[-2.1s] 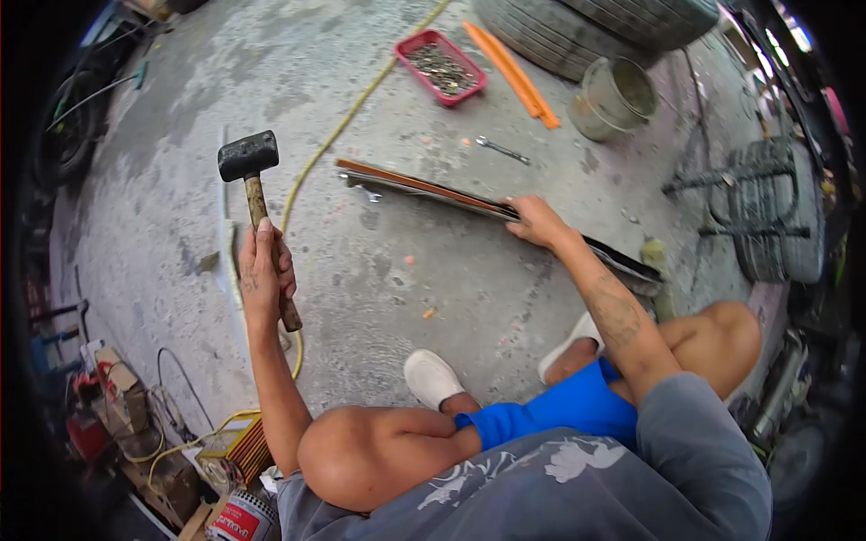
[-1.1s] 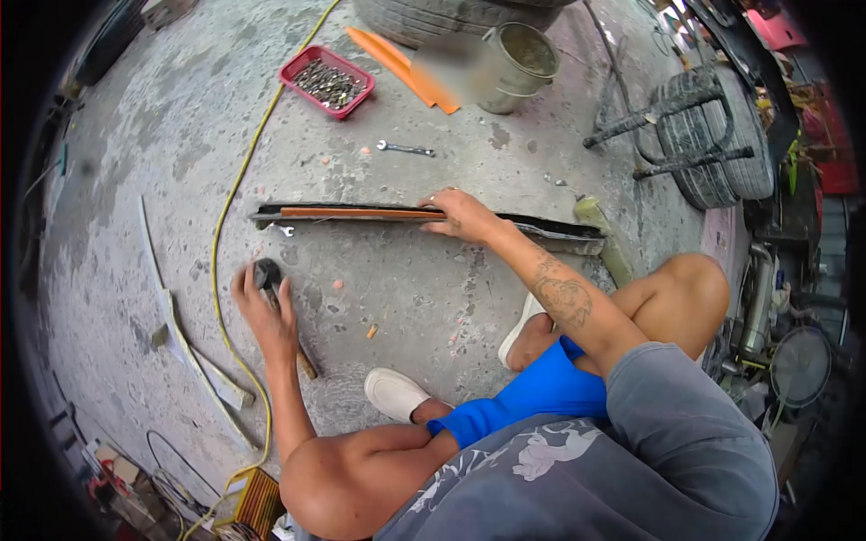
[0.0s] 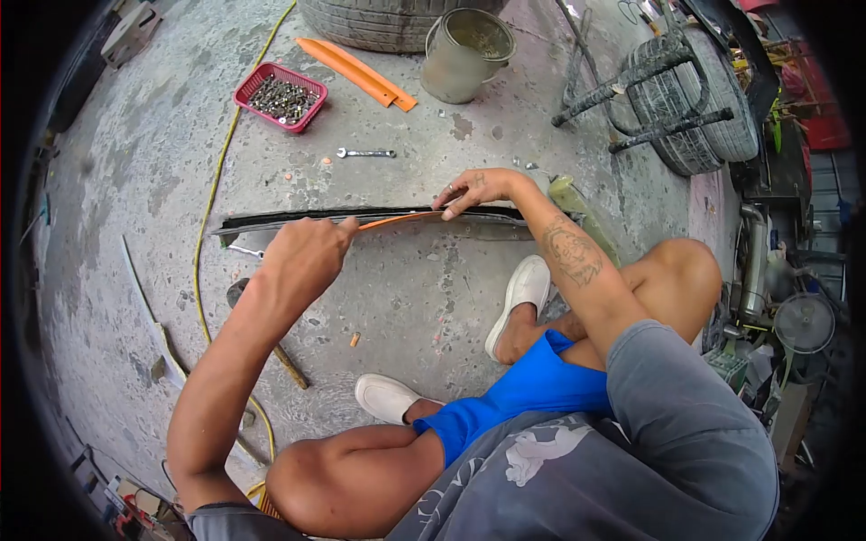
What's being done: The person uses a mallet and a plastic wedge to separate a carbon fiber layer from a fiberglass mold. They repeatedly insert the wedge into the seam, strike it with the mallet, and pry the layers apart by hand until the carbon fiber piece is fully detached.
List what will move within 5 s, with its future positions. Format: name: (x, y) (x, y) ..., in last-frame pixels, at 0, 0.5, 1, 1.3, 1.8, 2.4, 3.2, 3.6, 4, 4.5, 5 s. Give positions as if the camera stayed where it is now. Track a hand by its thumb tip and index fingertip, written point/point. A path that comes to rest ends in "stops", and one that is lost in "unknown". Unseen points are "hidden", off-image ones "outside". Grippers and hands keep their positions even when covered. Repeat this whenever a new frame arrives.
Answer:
black rubber mallet with wooden handle: (271, 341) (271, 341) (262, 325) (240, 316) (232, 293) (248, 288) (250, 283) (267, 283) (295, 278) (287, 280) (303, 281)
orange plastic wedge: (395, 219) (386, 215) (376, 211) (356, 213) (347, 222) (355, 222) (361, 222) (364, 226) (373, 226) (391, 226) (404, 225)
long fiberglass mold with carbon fiber layer: (392, 219) (400, 220) (400, 220) (404, 219) stops
left hand: (331, 236)/(344, 221) (376, 213)/(375, 198) (285, 337)/(272, 341) (251, 322)/(264, 335) (254, 325)/(269, 343) (267, 316)/(280, 325) (273, 314)/(284, 327) (290, 314)/(299, 315) (305, 309)/(311, 320) (311, 305)/(318, 300) (325, 303)/(330, 304)
right hand: (446, 219)/(434, 205) (366, 232)/(376, 221) (375, 221)/(381, 211) (357, 220)/(355, 207) (345, 226)/(346, 215) (353, 226)/(360, 219) (361, 228)/(373, 221) (367, 233)/(376, 225) (381, 233)/(391, 224) (396, 229)/(404, 221) (407, 230)/(414, 222)

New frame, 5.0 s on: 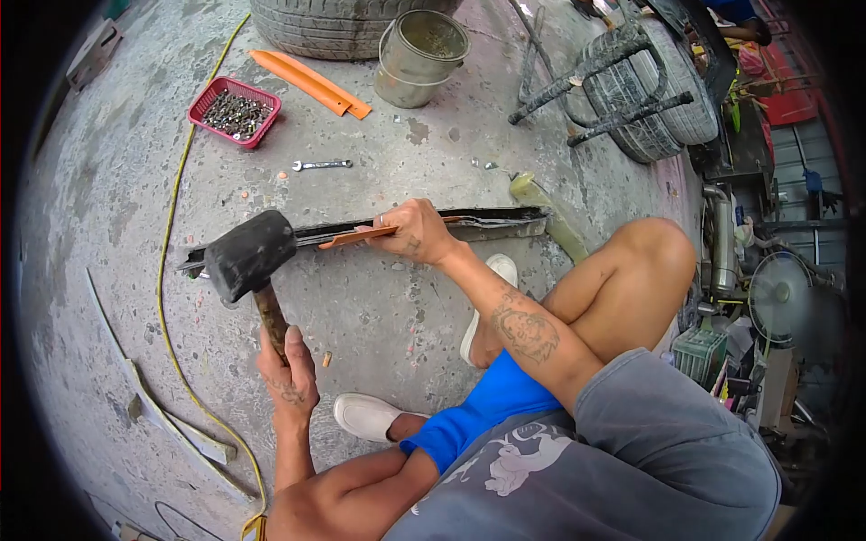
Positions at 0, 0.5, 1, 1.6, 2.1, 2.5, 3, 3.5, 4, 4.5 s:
black rubber mallet with wooden handle: (267, 303) (275, 301) (292, 284) (349, 262) (345, 264) (357, 260) (364, 273) (382, 272) (399, 265) (398, 264)
orange plastic wedge: (365, 235) (386, 222) (402, 214) (418, 217) (418, 219) (427, 216) (438, 220) (451, 223) (459, 226) (459, 221)
left hand: (291, 325)/(297, 325) (305, 322)/(307, 323) (321, 310)/(317, 320) (349, 302)/(338, 307) (355, 294)/(342, 303) (361, 294)/(348, 302) (373, 300)/(359, 304) (389, 296)/(378, 297) (398, 298)/(389, 294) (397, 292)/(381, 293)
right hand: (369, 240)/(375, 231) (384, 227)/(395, 220) (399, 219)/(403, 215) (406, 224)/(414, 219) (412, 223)/(418, 217) (419, 217)/(425, 211) (432, 227)/(442, 223) (437, 220)/(457, 224) (447, 222)/(459, 225) (449, 227)/(461, 224)

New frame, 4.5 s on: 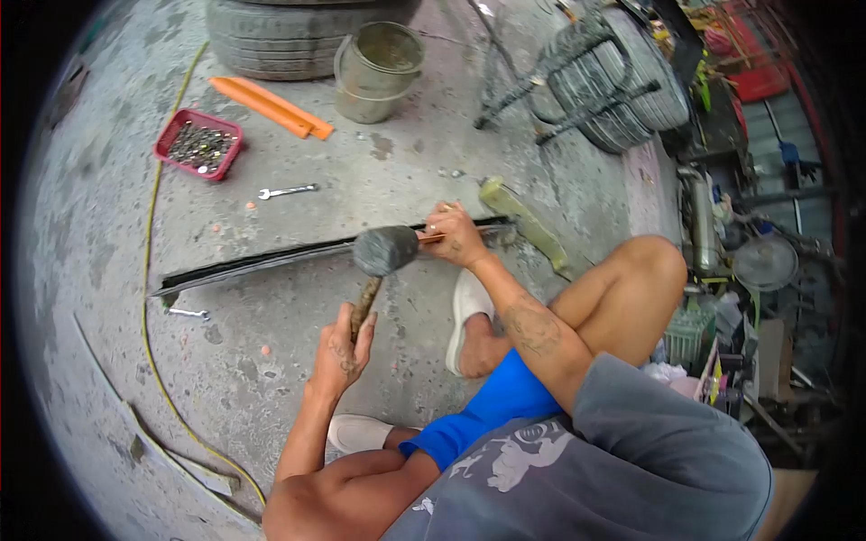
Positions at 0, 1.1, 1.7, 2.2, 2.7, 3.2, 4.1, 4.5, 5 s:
black rubber mallet with wooden handle: (371, 288) (152, 383) (208, 352) (232, 339) (248, 354) (275, 400) stops
orange plastic wedge: (429, 237) (283, 256) (297, 254) (309, 255) (324, 249) (318, 252) (295, 380) (174, 413) (158, 405)
long fiberglass mold with carbon fiber layer: (338, 246) (245, 293) (252, 288) (256, 286) (256, 287) (249, 300) (255, 317) (260, 310) (257, 301)
left hand: (372, 316)/(358, 318) (187, 406)/(203, 398) (238, 376)/(254, 383) (253, 367)/(264, 378) (270, 379)/(268, 374) (263, 399)/(247, 395) (249, 428)/(248, 430) (128, 472)/(119, 464) (130, 436)/(115, 450)
right hand: (419, 243)/(431, 239) (287, 276)/(292, 264) (293, 272)/(284, 259) (301, 270)/(288, 257) (308, 267)/(292, 250) (306, 283)/(284, 259) (309, 309)/(292, 275) (313, 291)/(305, 281) (315, 274)/(309, 267)

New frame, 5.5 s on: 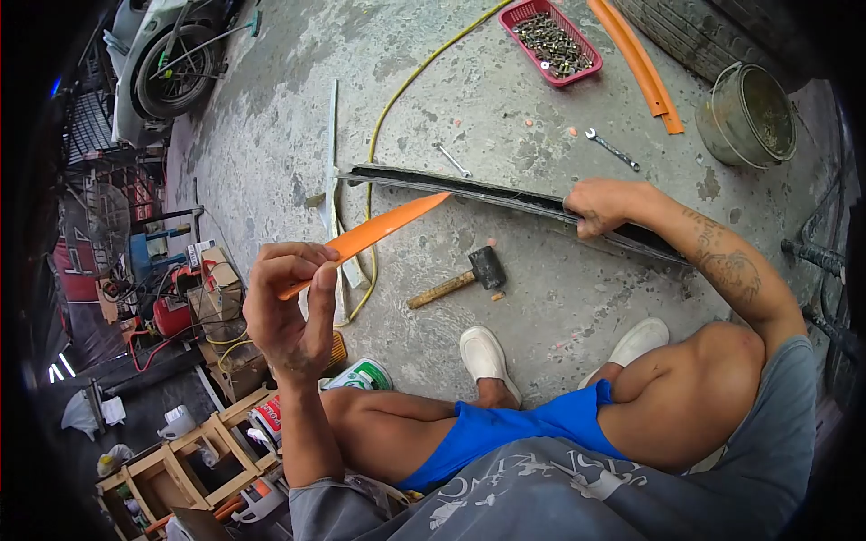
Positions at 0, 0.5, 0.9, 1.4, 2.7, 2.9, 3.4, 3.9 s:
orange plastic wedge: (368, 234) (365, 234) (357, 230) (354, 233) (469, 211) (457, 210) (516, 171) (516, 171)
long fiberglass mold with carbon fiber layer: (525, 204) (522, 204) (518, 202) (517, 201) (509, 201) (528, 204) (550, 187) (561, 188)
left hand: (329, 263)/(313, 267) (326, 255)/(313, 257) (319, 256)/(305, 258) (318, 256)/(309, 256) (523, 252)/(530, 237) (504, 238)/(508, 225) (440, 247)/(423, 228) (446, 305)/(428, 298)
right hand: (583, 230)/(586, 212) (582, 230)/(584, 213) (583, 229)/(583, 212) (582, 228)/(584, 212) (583, 231)/(581, 215) (579, 231)/(572, 210) (602, 194)/(593, 180) (602, 198)/(593, 181)

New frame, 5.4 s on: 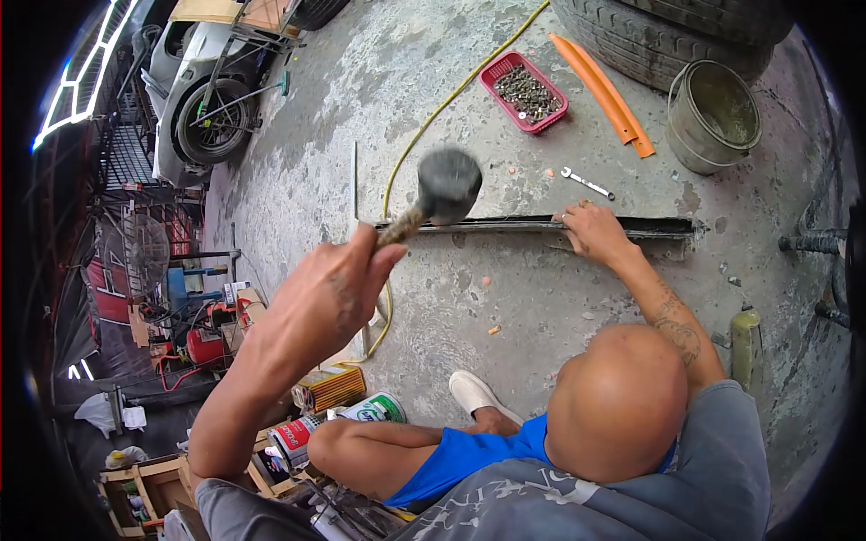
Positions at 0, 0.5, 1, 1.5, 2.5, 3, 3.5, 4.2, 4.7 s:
black rubber mallet with wooden handle: (415, 216) (391, 208) (397, 216) (394, 222) (403, 230) (404, 241) (391, 258) (373, 257) (402, 269)
long fiberglass mold with carbon fiber layer: (534, 226) (531, 225) (532, 226) (530, 225) (529, 227) (529, 226) (518, 227) stops
left hand: (396, 246)/(363, 254) (391, 249)/(360, 255) (394, 259)/(368, 260) (400, 259)/(371, 262) (403, 270)/(377, 272) (403, 272)/(379, 272) (425, 295)/(401, 293) (401, 279)/(380, 283) (421, 298)/(399, 295)

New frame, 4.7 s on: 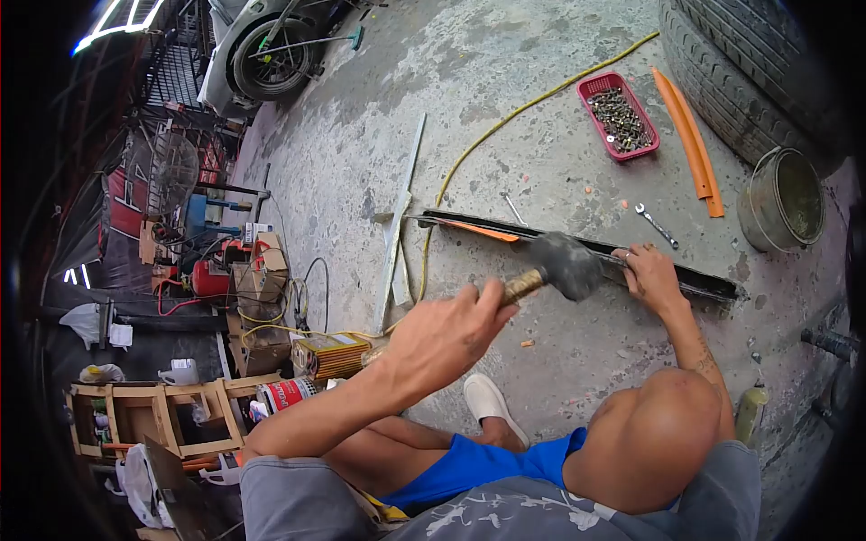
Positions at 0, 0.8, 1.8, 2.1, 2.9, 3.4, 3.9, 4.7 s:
black rubber mallet with wooden handle: (528, 281) (502, 267) (416, 330) (454, 348) stops
long fiberglass mold with carbon fiber layer: (585, 250) (581, 248) (561, 253) (557, 253) (570, 254) (588, 261) (600, 260) (595, 267)
left hand: (503, 306)/(478, 297) (486, 296)/(467, 283) (409, 339)/(399, 332) (453, 360)/(446, 349) (453, 354)/(448, 346) (429, 298)/(426, 293) (649, 334)/(644, 338) (459, 190)/(442, 185)
right hand: (629, 269)/(619, 253) (627, 267)/(617, 251) (611, 270)/(611, 258) (617, 264)/(624, 264) (615, 316)/(617, 271) (641, 297)/(653, 291) (658, 267)/(674, 289) (661, 305)/(671, 285)

